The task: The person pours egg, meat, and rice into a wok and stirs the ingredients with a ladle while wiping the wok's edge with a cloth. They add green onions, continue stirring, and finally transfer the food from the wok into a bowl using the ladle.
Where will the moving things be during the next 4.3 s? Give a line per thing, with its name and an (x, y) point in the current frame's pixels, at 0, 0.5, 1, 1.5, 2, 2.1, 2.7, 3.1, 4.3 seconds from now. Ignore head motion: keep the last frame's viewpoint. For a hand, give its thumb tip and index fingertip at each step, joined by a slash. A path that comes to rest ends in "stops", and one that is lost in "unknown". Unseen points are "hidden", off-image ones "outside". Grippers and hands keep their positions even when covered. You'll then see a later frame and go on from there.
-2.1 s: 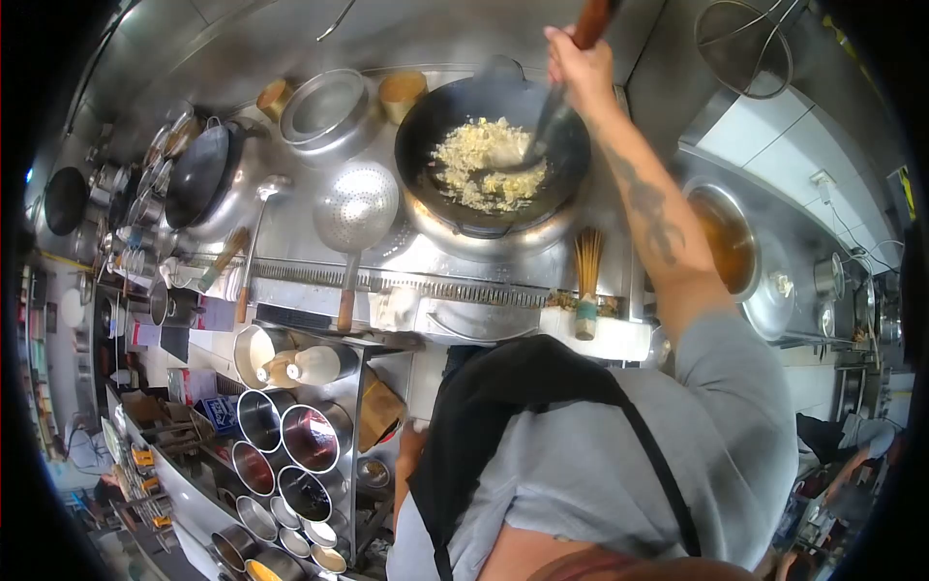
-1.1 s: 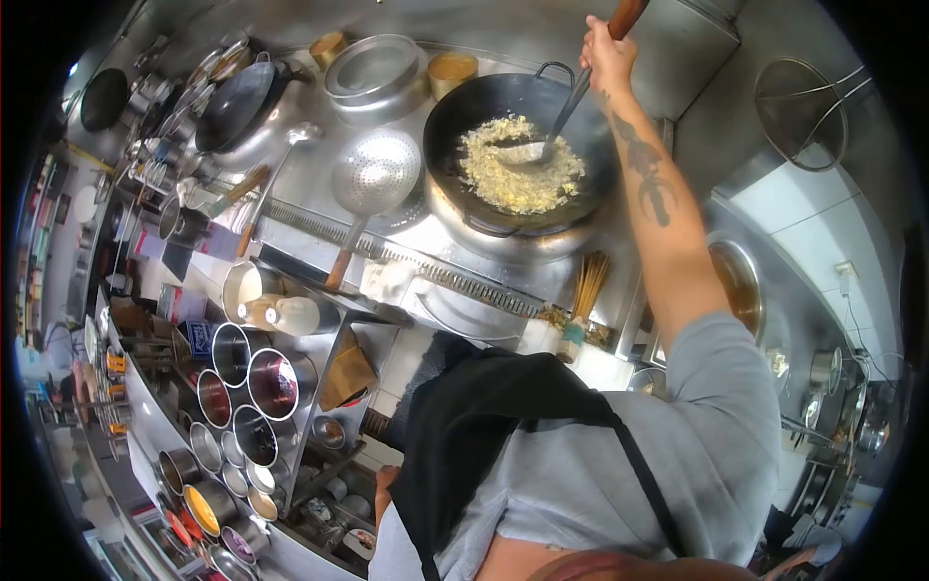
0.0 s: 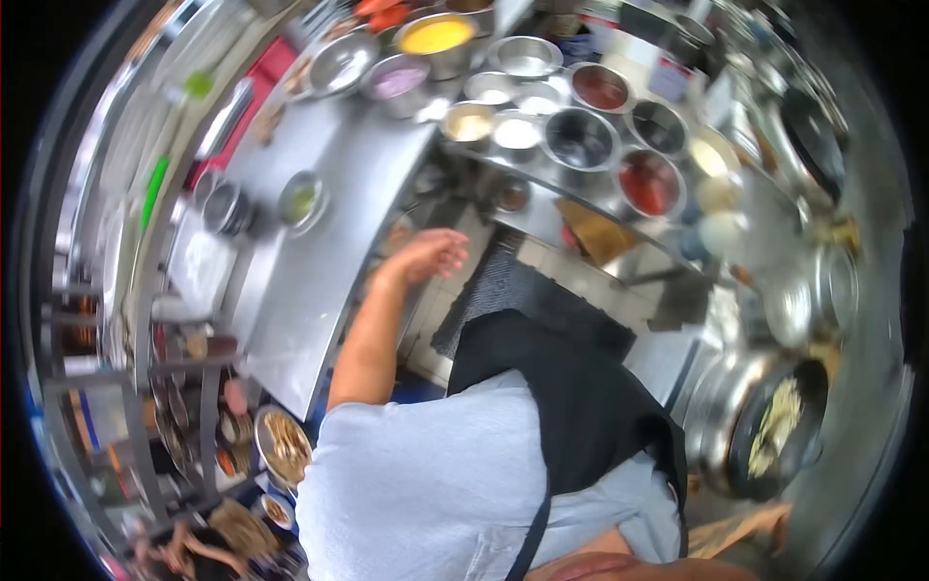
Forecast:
long steel ladle with wooden handle: hidden hidden (779, 470) (752, 492) (763, 528) (767, 522) (741, 485) (748, 480) (768, 485)
small steel bowl for green onions: (302, 200) (303, 201) (310, 121) (805, 247) (812, 450) (814, 447) (575, 211) (392, 173) hidden
white folded cloth: (721, 312) (721, 312) (721, 312) (721, 312) (721, 312) (721, 312) (721, 312) (721, 312) (750, 323)
left hand: (452, 243)/(461, 242) (289, 218)/(291, 225) (289, 154)/(296, 143) (757, 203)/(752, 189) (805, 410)/(809, 410) (797, 414)/(801, 412) (541, 223)/(539, 223) (392, 182)/(404, 187) (752, 335)/(756, 332)
right hand: (787, 502)/(788, 500) (759, 461)/(768, 453) (742, 491)/(748, 487) (712, 517)/(723, 512) (726, 547)/(732, 537) (725, 542)/(733, 531) (701, 515)/(719, 509) (712, 504)/(725, 499) (744, 495)/(739, 493)

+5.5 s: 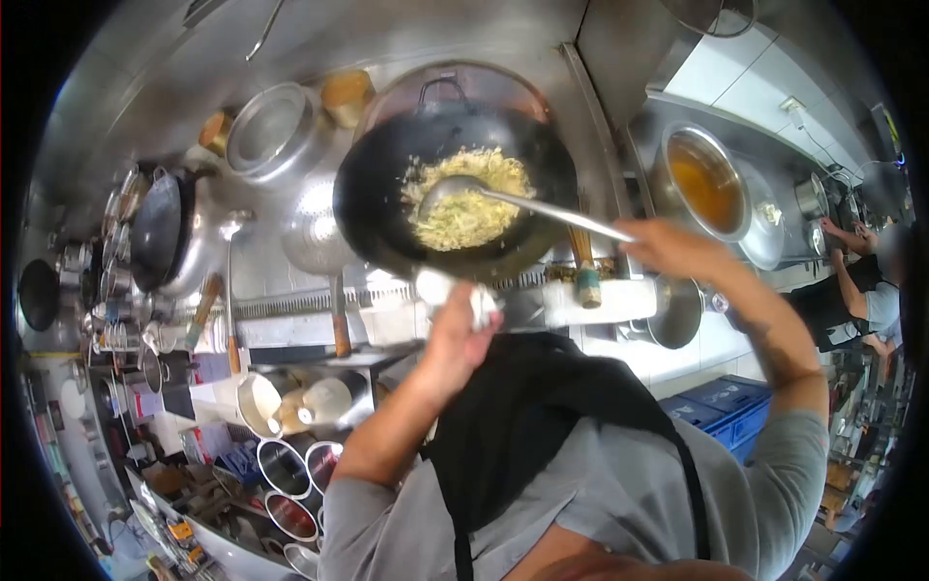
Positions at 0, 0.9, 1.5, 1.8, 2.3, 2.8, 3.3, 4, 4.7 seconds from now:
long steel ladle with wooden handle: (544, 209) (550, 179) (499, 176) (539, 179) (555, 161) (544, 175) (533, 118) (518, 129) (557, 191)
black two-handled wok: (456, 192) (466, 172) (452, 131) (458, 172) (468, 189) (465, 150) (454, 129) (456, 136) (461, 157)
white folded cloth: (453, 295) (467, 297) (443, 219) (456, 263) (459, 322) (461, 269) (440, 220) (445, 220) (450, 243)
left hand: (470, 273)/(480, 269) (481, 273)/(486, 274) (458, 210)/(458, 208) (466, 250)/(473, 249) (479, 304)/(485, 302) (462, 256)/(471, 259) (454, 212)/(456, 211) (459, 211)/(460, 213) (462, 238)/(473, 234)
right hand: (627, 235)/(617, 222) (620, 222)/(613, 205) (552, 210)/(545, 197) (604, 221)/(599, 207) (613, 211)/(609, 196) (598, 222)/(595, 206) (579, 180)/(549, 171) (527, 162)/(529, 164) (625, 231)/(615, 212)

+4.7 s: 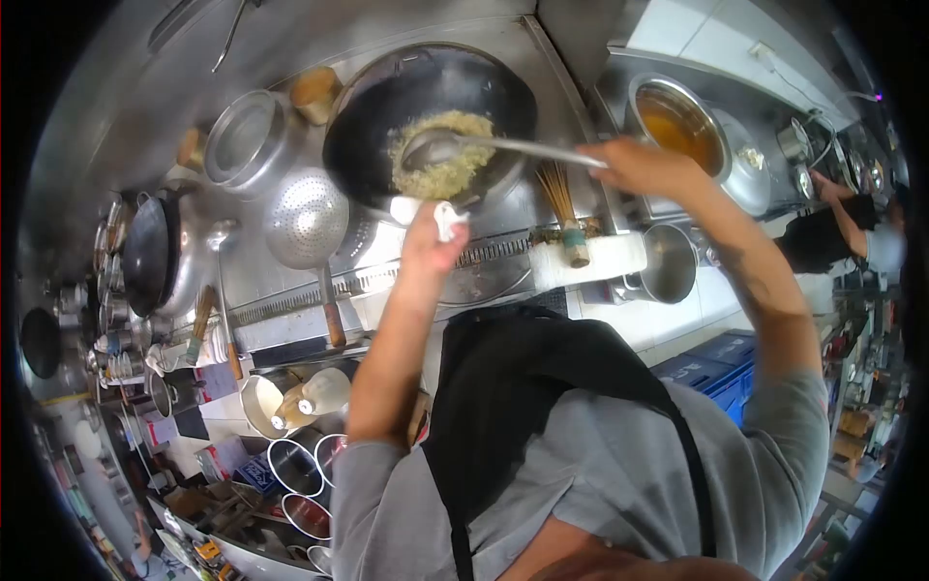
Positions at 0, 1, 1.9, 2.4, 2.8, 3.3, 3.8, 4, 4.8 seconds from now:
long steel ladle with wooden handle: (523, 147) (525, 168) (521, 112) (479, 140) (493, 91) (509, 139) (514, 116) (522, 156) (501, 56)
black two-handled wok: (430, 134) (438, 135) (437, 147) (416, 109) (414, 110) (415, 115) (439, 155) (433, 133) (417, 111)
white folded cloth: (427, 215) (431, 235) (443, 270) (416, 195) (418, 194) (419, 197) (452, 283) (428, 218) (413, 196)
left hand: (436, 206)/(447, 201) (450, 224)/(456, 220) (454, 251)/(462, 250) (432, 182)/(431, 181) (432, 184)/(432, 184) (433, 188)/(436, 189) (463, 261)/(469, 261) (456, 219)/(458, 212) (428, 186)/(429, 187)
right hand: (597, 176)/(584, 161) (603, 194)/(582, 173) (595, 170)/(585, 135) (500, 156)/(499, 162) (523, 129)/(526, 130) (570, 169)/(560, 150) (577, 154)/(572, 132) (609, 194)/(590, 166) (569, 123)/(539, 113)

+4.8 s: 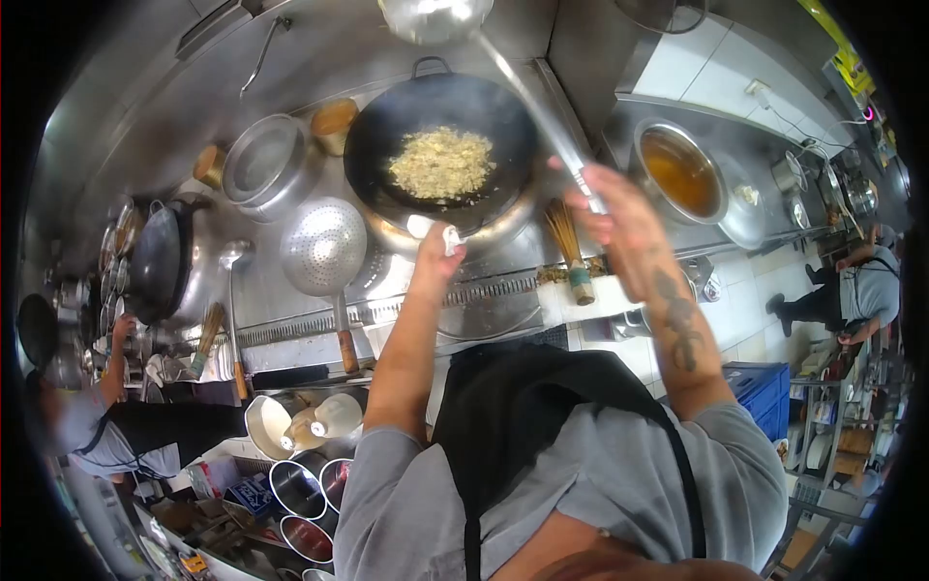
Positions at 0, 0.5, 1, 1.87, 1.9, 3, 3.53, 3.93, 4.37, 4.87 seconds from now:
long steel ladle with wooden handle: (531, 109) (496, 193) (480, 192) (534, 167) (535, 165) (498, 184) (515, 135) (533, 190) (537, 232) (533, 218)
black two-handled wok: (440, 151) (435, 154) (436, 152) (459, 195) (462, 202) (438, 149) (437, 150) (439, 161) (454, 190) (452, 177)
white folded cloth: (433, 232) (432, 231) (434, 231) (453, 317) (455, 325) (432, 231) (433, 232) (435, 235) (451, 284) (435, 266)
left hand: (447, 224)/(448, 224) (447, 223)/(446, 225) (449, 221)/(449, 223) (462, 285)/(471, 287) (464, 292)/(472, 293) (446, 224)/(446, 223) (447, 222)/(446, 223) (450, 229)/(451, 229) (456, 257)/(465, 256) (456, 261)/(461, 261)
right hand: (589, 173)/(561, 162) (525, 211)/(521, 216) (524, 226)/(522, 222) (585, 207)/(582, 191) (588, 207)/(583, 190) (516, 202)/(508, 203) (530, 174)/(531, 173) (583, 227)/(573, 207) (617, 254)/(597, 230) (612, 254)/(592, 227)

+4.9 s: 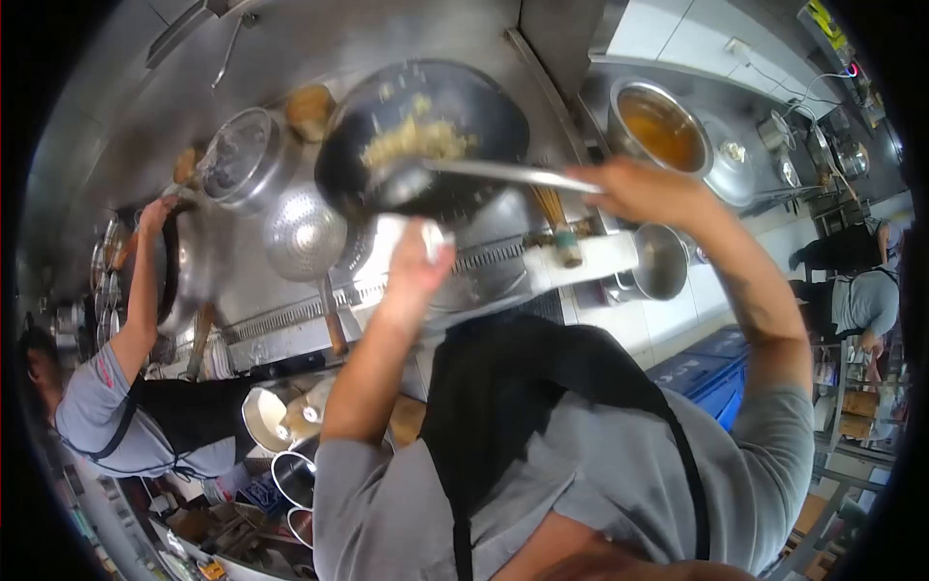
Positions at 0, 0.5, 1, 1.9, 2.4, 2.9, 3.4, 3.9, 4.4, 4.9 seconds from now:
long steel ladle with wooden handle: (505, 173) (479, 157) (482, 149) (522, 191) (521, 143) (500, 204) (598, 266) (722, 390) (596, 270) (530, 400)
black two-handled wok: (422, 142) (411, 146) (422, 175) (418, 157) (425, 154) (433, 148) (534, 173) (730, 299) (655, 232) (647, 231)
white folded cloth: (412, 234) (402, 236) (414, 300) (399, 242) (405, 243) (404, 248) (463, 305) (638, 330) (570, 188) (584, 159)
left hand: (433, 227)/(438, 227) (429, 247)/(428, 243) (430, 277)/(436, 273) (411, 212)/(419, 212) (419, 231)/(419, 234) (426, 246)/(427, 247) (481, 294)/(483, 295) (647, 337)/(649, 343) (574, 199)/(571, 203) (586, 169)/(583, 171)
right hand: (591, 203)/(569, 178) (561, 209)/(547, 180) (554, 195)/(543, 170) (606, 213)/(582, 187) (577, 222)/(575, 181) (522, 238)/(516, 233) (634, 332)/(609, 317) (698, 445)/(699, 423) (555, 295)/(565, 281) (473, 379)/(489, 384)

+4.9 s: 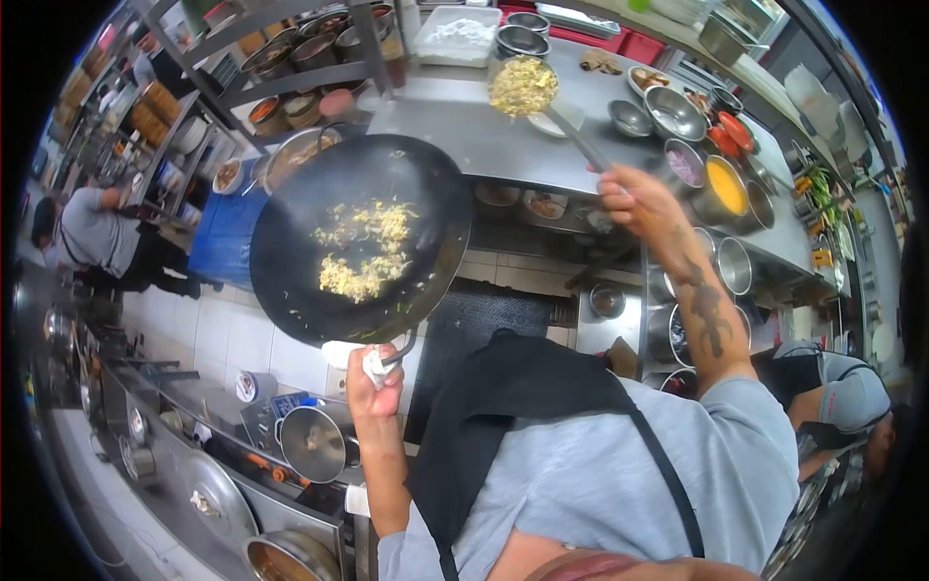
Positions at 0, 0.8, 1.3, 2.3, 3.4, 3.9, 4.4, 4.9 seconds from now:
long steel ladle with wooden handle: (579, 142) (596, 152) (583, 126) (398, 192) (505, 183) (618, 140) (609, 138) (612, 146)
black two-handled wok: (361, 240) (372, 231) (357, 245) (303, 239) (381, 271) (375, 303) (364, 323) (355, 336)
white folded cloth: (361, 359) (385, 345) (374, 342) (325, 302) (395, 350) (395, 389) (390, 410) (380, 423)
left hand: (368, 346)/(373, 346) (387, 328)/(395, 324) (374, 329)/(380, 329) (324, 289)/(329, 285) (401, 338)/(405, 340) (394, 371)/(396, 370) (386, 394)/(390, 395) (377, 408)/(381, 409)
right hand: (612, 175)/(599, 171) (602, 189)/(608, 174) (586, 181)/(587, 168) (444, 223)/(433, 203) (549, 197)/(537, 202) (617, 159)/(617, 160) (620, 171)/(622, 159) (610, 168)/(606, 165)

